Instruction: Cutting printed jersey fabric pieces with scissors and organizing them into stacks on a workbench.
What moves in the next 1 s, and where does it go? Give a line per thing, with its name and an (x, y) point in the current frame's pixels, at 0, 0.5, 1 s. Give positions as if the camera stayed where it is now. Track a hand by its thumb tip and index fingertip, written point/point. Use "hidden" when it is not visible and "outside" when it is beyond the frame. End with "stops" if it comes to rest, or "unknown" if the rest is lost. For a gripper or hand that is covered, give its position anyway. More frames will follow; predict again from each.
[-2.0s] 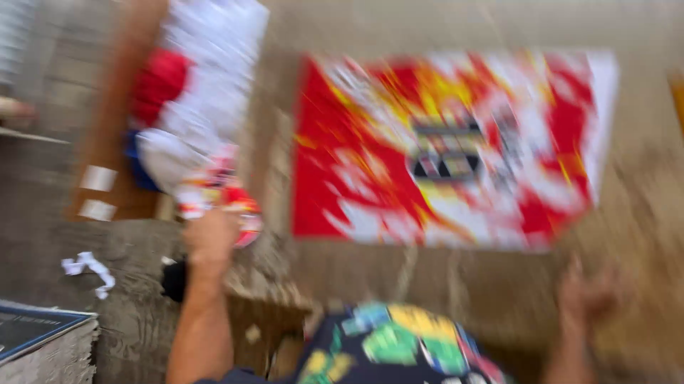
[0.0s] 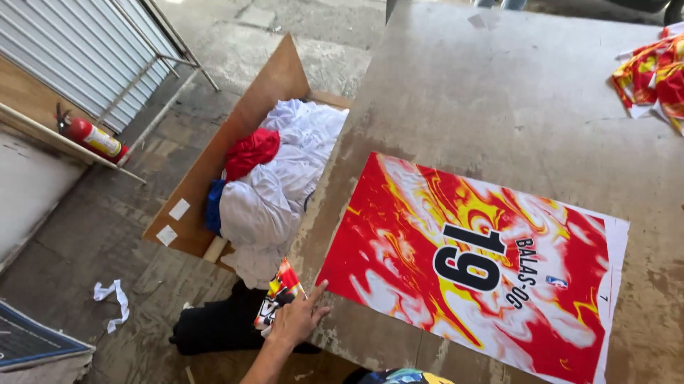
red and white printed jersey panel: (278, 297) (300, 345) (543, 230)
left hand: (330, 309)/(327, 281) (351, 305)/(348, 304) (436, 207)/(461, 154)

